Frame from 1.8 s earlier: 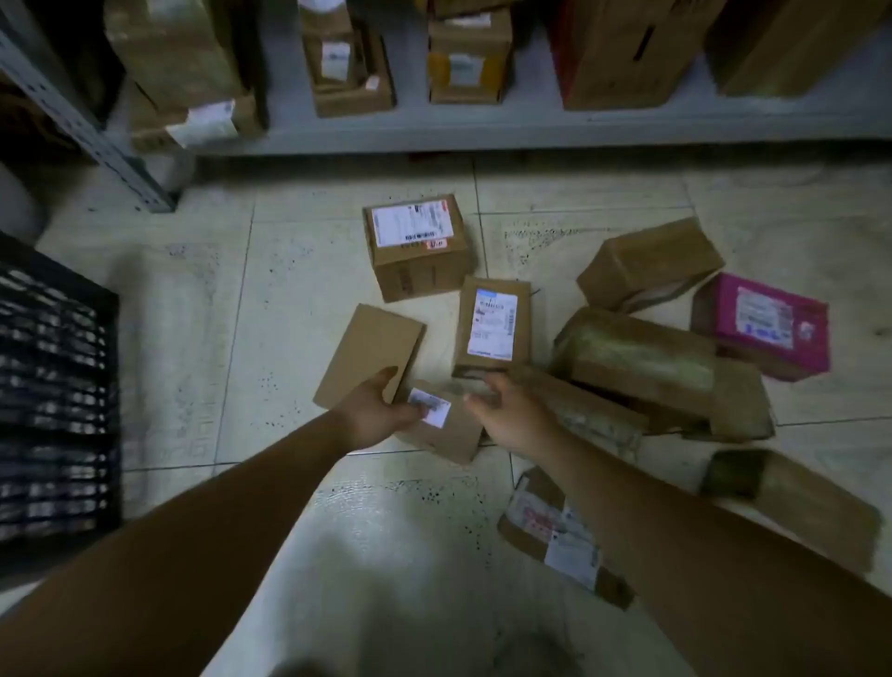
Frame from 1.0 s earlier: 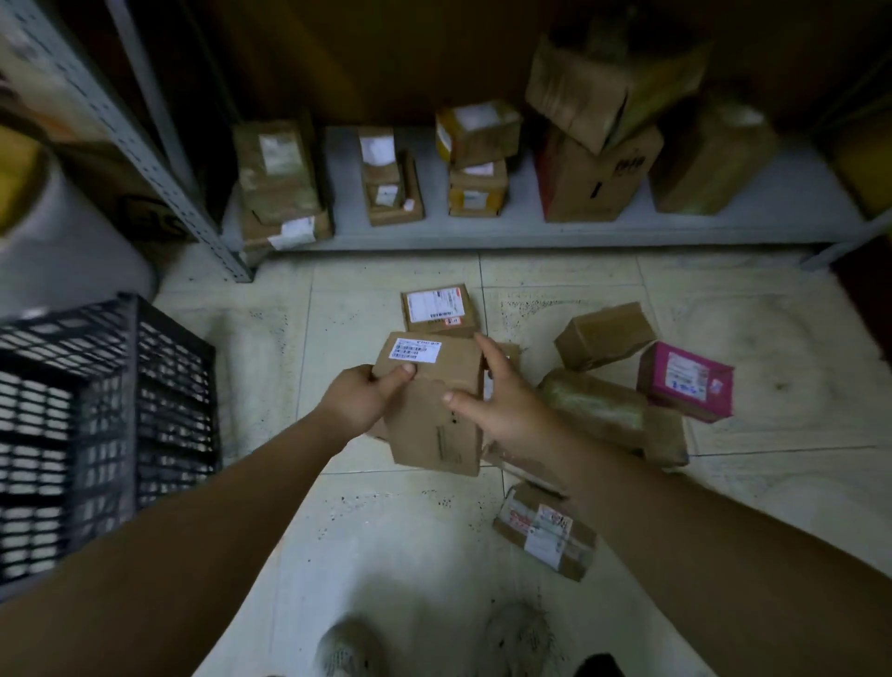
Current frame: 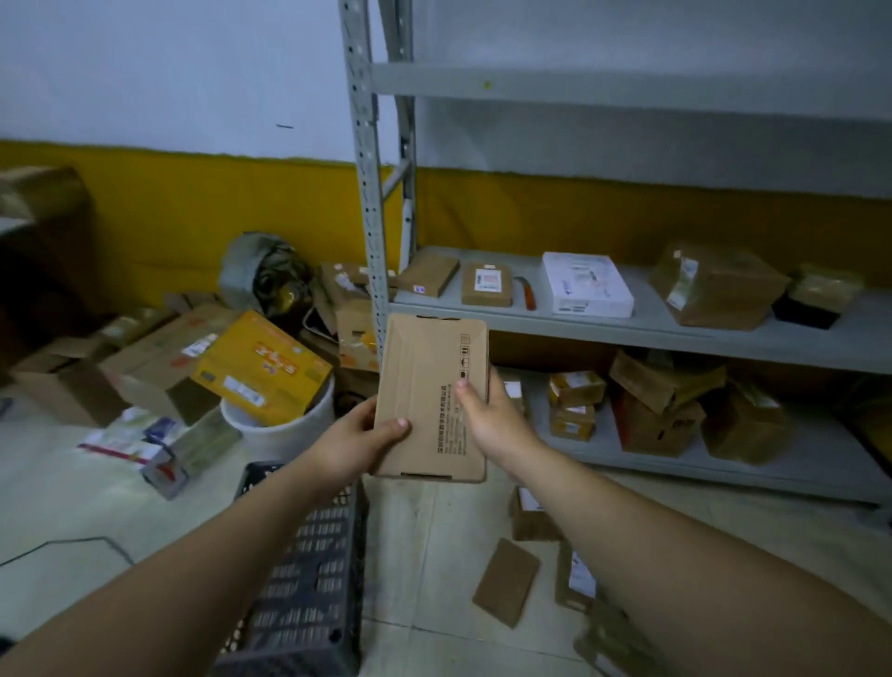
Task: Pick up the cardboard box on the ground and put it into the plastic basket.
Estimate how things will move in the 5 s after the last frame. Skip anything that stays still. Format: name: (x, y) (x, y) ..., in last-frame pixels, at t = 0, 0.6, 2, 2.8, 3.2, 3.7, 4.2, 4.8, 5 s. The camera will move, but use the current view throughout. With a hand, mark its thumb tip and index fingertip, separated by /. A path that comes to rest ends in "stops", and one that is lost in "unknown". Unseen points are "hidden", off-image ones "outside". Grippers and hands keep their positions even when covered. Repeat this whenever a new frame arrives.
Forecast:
flat cardboard box with black printed text: (433, 398) (239, 398) (295, 534) (281, 528) stops
left hand: (409, 421)/(406, 402) (199, 403)/(210, 393) (284, 550)/(276, 535) (282, 550)/(264, 527) (255, 502)/(247, 487) (293, 474)/(298, 441) (673, 644)/(641, 571) (701, 618)/(708, 605) (669, 593)/(651, 565)
right hand: (460, 377)/(466, 358) (248, 384)/(268, 366) (302, 536)/(307, 527) (299, 524)/(307, 514) (294, 474)/(305, 470) (354, 462)/(391, 448) outside/(755, 673) (850, 672)/(850, 662) (779, 641)/(776, 646)

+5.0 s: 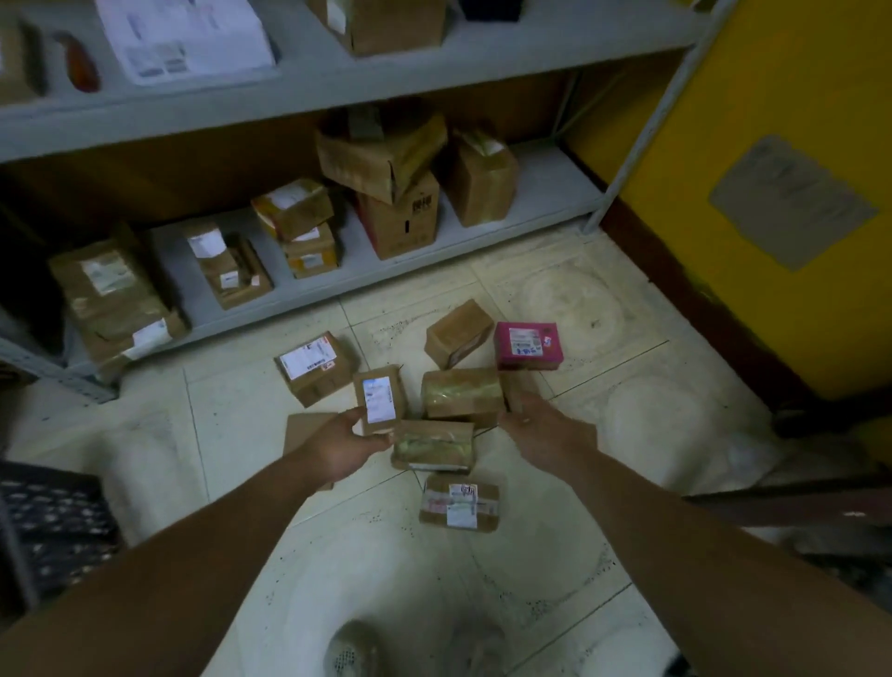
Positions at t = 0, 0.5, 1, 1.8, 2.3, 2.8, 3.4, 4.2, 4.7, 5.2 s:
plain wide cardboard box with taped side: (433, 445) (432, 443) (427, 436) (346, 363) outside hidden outside outside outside outside
left hand: (391, 431)/(375, 403) (410, 445)/(386, 428) (403, 447)/(395, 439) (220, 363)/(222, 373) unknown
right hand: (506, 413)/(509, 412) (458, 429)/(468, 429) (454, 426)/(467, 427) (442, 352)/(470, 327) outside/(107, 396) unknown

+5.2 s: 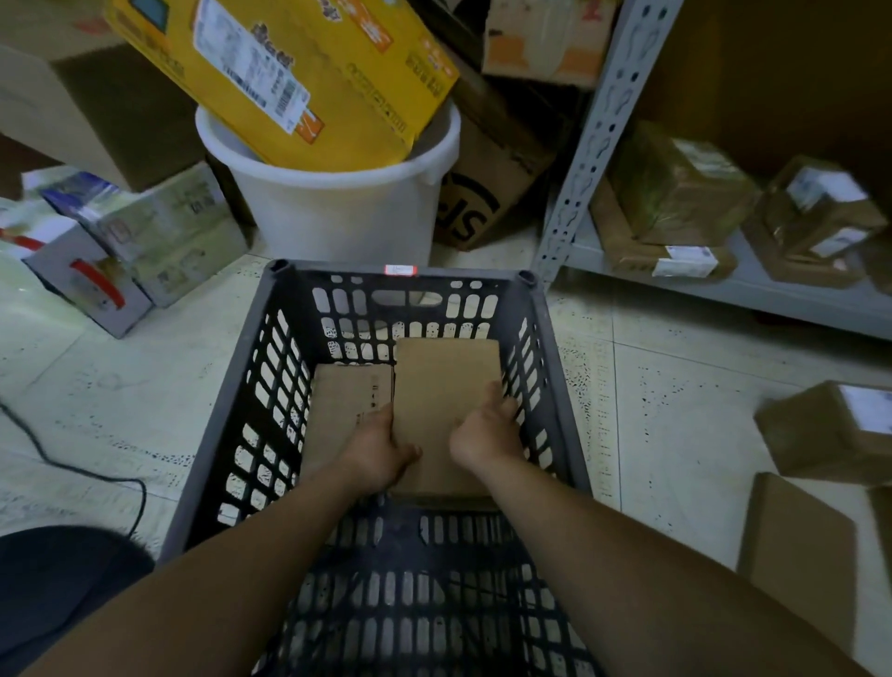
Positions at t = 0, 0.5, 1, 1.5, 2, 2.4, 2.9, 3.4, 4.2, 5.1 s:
plain wide cardboard box with taped side: (446, 416) (444, 426) (452, 435) stops
left hand: (422, 445)/(406, 411) (422, 452)/(390, 405) (389, 302)/(321, 258) unknown
right hand: (463, 423)/(499, 374) (445, 430)/(488, 393) (509, 274)/(545, 273) unknown

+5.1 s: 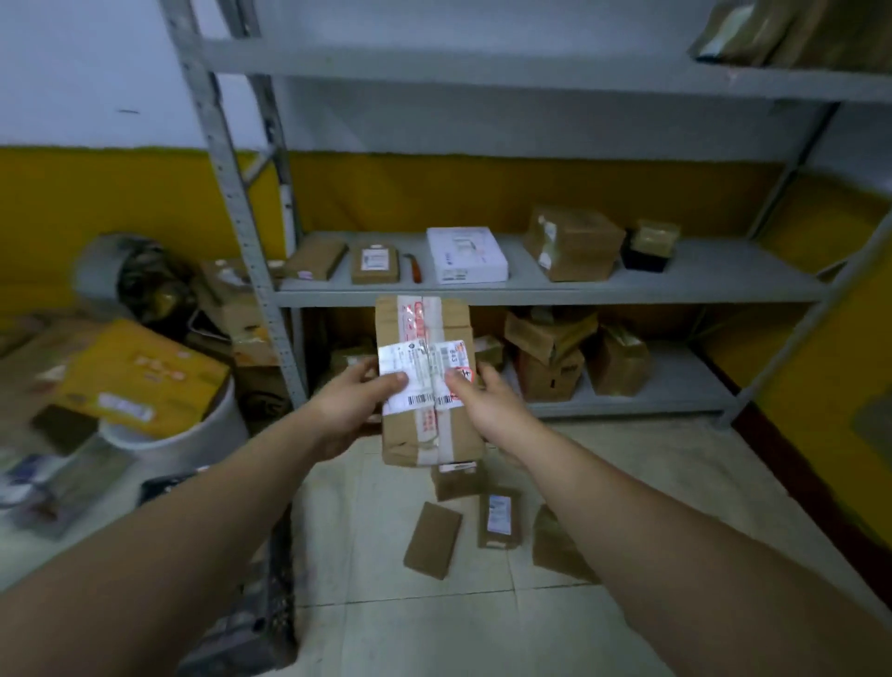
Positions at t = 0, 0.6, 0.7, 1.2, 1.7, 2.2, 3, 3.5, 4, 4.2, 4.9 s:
cardboard box with red-lettered tape and white label: (426, 380) (53, 435) (59, 436) (142, 531) (183, 607) (190, 628) (181, 623) stops
left hand: (408, 378)/(399, 360) (1, 450)/(20, 429) (9, 449)/(27, 428) (118, 544)/(124, 531) (169, 622)/(173, 615) (176, 633)/(168, 629) (172, 623)/(170, 607) (107, 561)/(112, 539) (224, 483)/(233, 439) (368, 498)/(374, 438) (770, 533)/(729, 470)
right hand: (446, 367)/(453, 358) (65, 414)/(95, 417) (69, 415)/(101, 415) (152, 518)/(166, 517) (186, 601)/(203, 589) (189, 626)/(205, 615) (187, 610)/(196, 602) (139, 539)/(177, 522) (262, 499)/(309, 488) (416, 493)/(465, 473) (808, 507)/(839, 496)

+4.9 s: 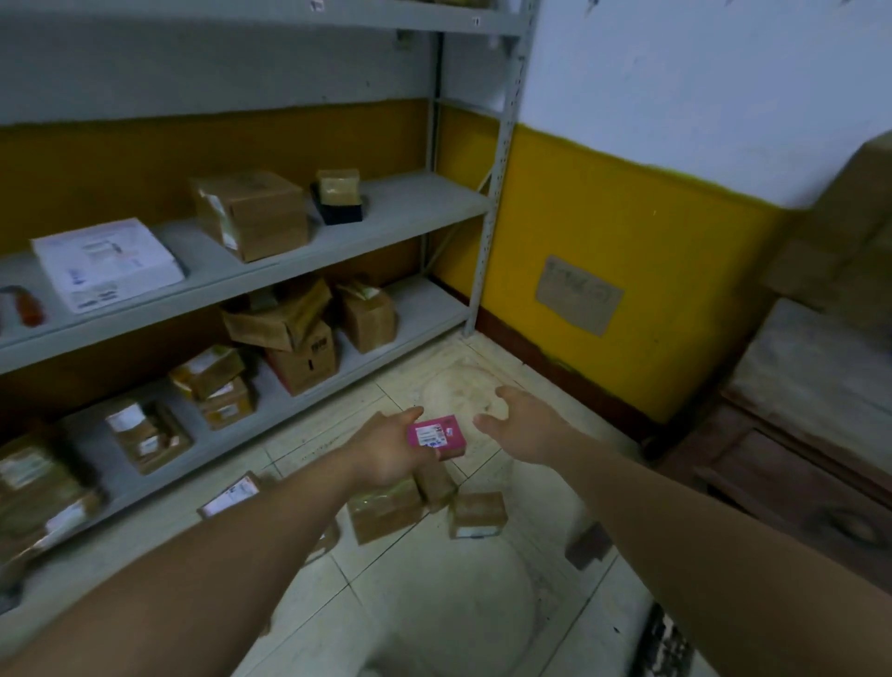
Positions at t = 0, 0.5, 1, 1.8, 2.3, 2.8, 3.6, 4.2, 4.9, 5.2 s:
small tape-wrapped cardboard box with white label: (477, 514) (477, 514) (476, 508) (464, 456) (418, 350) (181, 378) outside outside outside outside
left hand: (449, 455)/(421, 405) (444, 421)/(437, 401) (464, 505)/(454, 488) (451, 460)/(450, 437) (404, 352)/(371, 325) (202, 402)/(170, 372) outside outside outside outside
right hand: (475, 410)/(499, 384) (471, 400)/(486, 390) (476, 486)/(487, 476) (477, 442)/(502, 433) (440, 340)/(458, 334) (210, 365)/(252, 353) outside outside outside outside

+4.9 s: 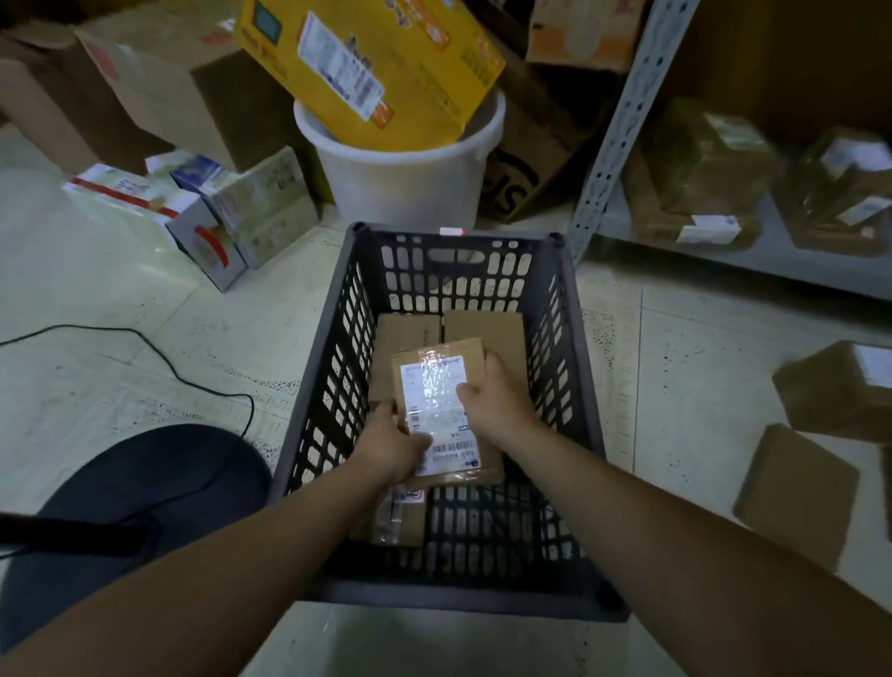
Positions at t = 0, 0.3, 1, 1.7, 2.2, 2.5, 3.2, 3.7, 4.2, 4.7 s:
small tape-wrapped cardboard box with white label: (446, 413) (461, 470) (482, 491) (485, 489) (485, 489) hidden hidden hidden hidden hidden
left hand: (426, 440)/(410, 412) (437, 483)/(432, 462) (461, 501)/(457, 484) (467, 448)/(438, 385) unknown
right hand: (460, 381)/(471, 348) (477, 427)/(493, 416) (492, 470)/(531, 434) (498, 400)/(521, 381) unknown

